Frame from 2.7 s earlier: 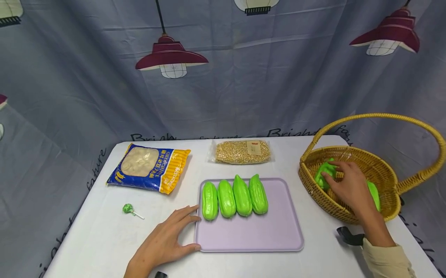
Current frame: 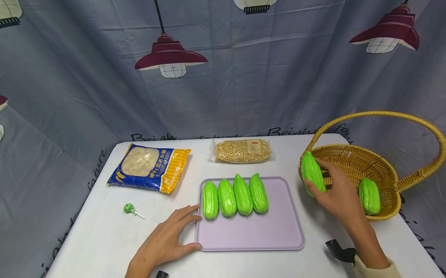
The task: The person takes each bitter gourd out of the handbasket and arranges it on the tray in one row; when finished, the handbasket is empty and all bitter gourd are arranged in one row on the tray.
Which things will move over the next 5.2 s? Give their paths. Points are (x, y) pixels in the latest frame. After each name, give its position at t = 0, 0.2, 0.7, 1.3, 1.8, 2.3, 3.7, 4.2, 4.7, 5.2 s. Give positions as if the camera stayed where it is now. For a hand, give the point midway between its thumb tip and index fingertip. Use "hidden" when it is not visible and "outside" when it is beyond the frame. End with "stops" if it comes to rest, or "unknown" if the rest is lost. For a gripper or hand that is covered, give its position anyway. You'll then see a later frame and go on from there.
green bitter gourd: (312, 173) (306, 176) (289, 185) (277, 191) (275, 193) stops
green bitter gourd: (369, 196) (369, 196) (369, 196) (369, 196) (369, 196) (369, 196) (369, 196) (366, 191) (365, 192) (356, 195)
right hand: (316, 171) (309, 175) (292, 183) (280, 188) (279, 188) (284, 188) (352, 184) (366, 182) (368, 182) (362, 185)

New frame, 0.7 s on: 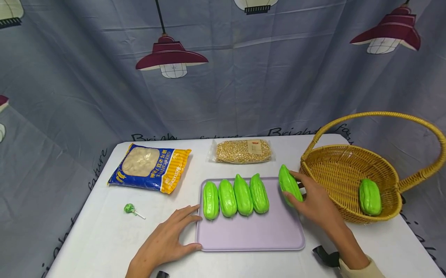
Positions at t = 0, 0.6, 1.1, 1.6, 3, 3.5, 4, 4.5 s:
green bitter gourd: (290, 185) (277, 192) (276, 193) stops
green bitter gourd: (370, 197) (370, 197) (370, 197) (370, 197) (370, 197) (367, 191) (366, 193) (357, 196)
right hand: (292, 183) (280, 188) (280, 188) (284, 188) (352, 184) (367, 182) (369, 183) (363, 186)

